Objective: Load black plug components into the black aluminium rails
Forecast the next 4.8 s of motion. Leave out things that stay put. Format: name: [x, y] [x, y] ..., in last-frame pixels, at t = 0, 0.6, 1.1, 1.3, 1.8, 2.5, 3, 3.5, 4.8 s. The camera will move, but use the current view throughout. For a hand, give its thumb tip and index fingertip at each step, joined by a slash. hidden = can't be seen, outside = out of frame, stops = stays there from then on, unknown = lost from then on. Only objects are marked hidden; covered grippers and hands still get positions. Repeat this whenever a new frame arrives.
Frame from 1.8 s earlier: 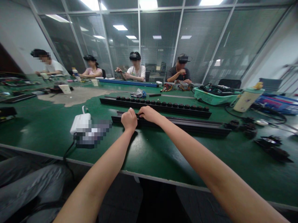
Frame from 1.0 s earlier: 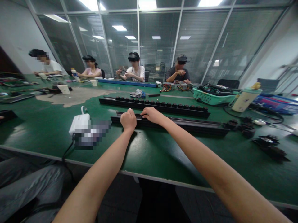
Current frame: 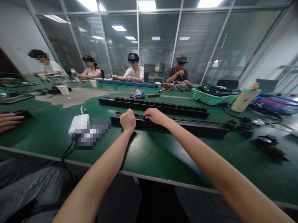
black plug component: [146, 118] [147, 118] [148, 118] [149, 118] [150, 118] [152, 118] [154, 118] [155, 118] [161, 119]
right hand: [146, 117]/[142, 117] [147, 117]/[143, 117] [148, 117]/[144, 118] [149, 118]/[145, 117] [150, 118]/[146, 117] [152, 118]/[148, 118] [153, 118]/[150, 118] [155, 118]/[152, 119] [161, 119]/[157, 119]

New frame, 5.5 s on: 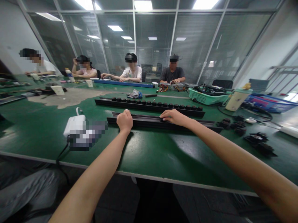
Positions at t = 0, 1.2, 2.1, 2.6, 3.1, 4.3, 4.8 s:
black plug component: [162, 119] [168, 120] [174, 120] [177, 120] [180, 120] [190, 121] [195, 121]
right hand: [163, 119]/[159, 120] [168, 120]/[164, 120] [176, 120]/[171, 120] [179, 120]/[174, 120] [182, 121]/[177, 120] [192, 121]/[187, 121] [197, 121]/[192, 121]

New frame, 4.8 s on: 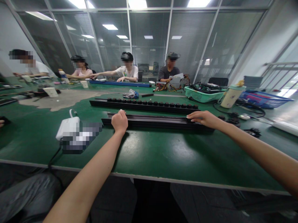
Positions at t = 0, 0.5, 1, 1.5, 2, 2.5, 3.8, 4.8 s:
black plug component: [189, 120] [194, 120] [195, 120] [203, 120] [207, 120] [213, 120] [239, 123] hidden
right hand: [192, 120]/[187, 120] [197, 121]/[192, 120] [195, 120]/[192, 121] [203, 121]/[200, 121] [208, 121]/[205, 121] [215, 121]/[211, 121] [236, 126]/[233, 124] [161, 136]/[162, 124]

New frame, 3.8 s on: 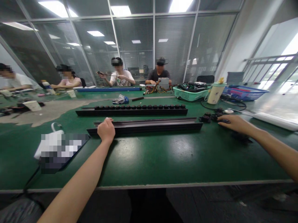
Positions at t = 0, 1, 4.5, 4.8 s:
empty black aluminium rail: [148, 128] [139, 132] [219, 128] [216, 122]
left hand: [107, 119]/[113, 120] [108, 121]/[114, 122] [111, 121]/[111, 120] [114, 122]/[114, 123]
right hand: [219, 123]/[217, 122] [148, 142]/[150, 129] [207, 119]/[218, 118] [178, 111]/[184, 105]

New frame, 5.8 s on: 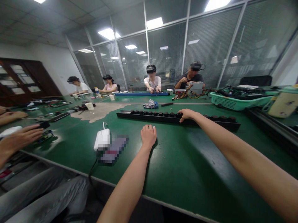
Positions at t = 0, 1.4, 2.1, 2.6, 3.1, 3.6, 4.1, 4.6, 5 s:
black rail filled with plugs: [169, 118] [186, 137] [177, 132] [169, 129] [168, 129] [169, 129] stops
black plug component: [232, 120] [232, 120] [232, 120] [232, 120] [241, 129] [246, 130] [253, 134] [256, 135] [255, 135]
left hand: [154, 127]/[153, 128] [169, 134]/[162, 123] [162, 130]/[155, 122] [157, 128]/[148, 122] [157, 128]/[149, 119] [162, 130]/[155, 122] [162, 131]/[156, 123] stops
right hand: [181, 122]/[177, 114] [222, 149]/[218, 131] [208, 140]/[204, 129] [198, 135]/[195, 123] [237, 127]/[240, 124] [244, 130]/[246, 128] [250, 135]/[250, 133] [252, 134]/[253, 132] [251, 134]/[254, 133]

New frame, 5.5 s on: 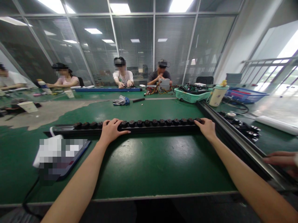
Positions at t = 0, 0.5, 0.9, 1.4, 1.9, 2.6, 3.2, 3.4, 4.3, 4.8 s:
black plug component: [199, 121] [198, 121] [198, 120] [200, 120] [204, 120] [205, 119] [212, 121] [215, 121] [225, 124] [221, 128]
right hand: [193, 118]/[196, 121] [195, 120]/[198, 122] [194, 118]/[196, 122] [194, 118]/[197, 121] [198, 118]/[201, 121] [199, 119]/[201, 121] [200, 119]/[202, 121] [202, 119]/[204, 121] [211, 122]/[216, 122] [212, 124]/[215, 125]

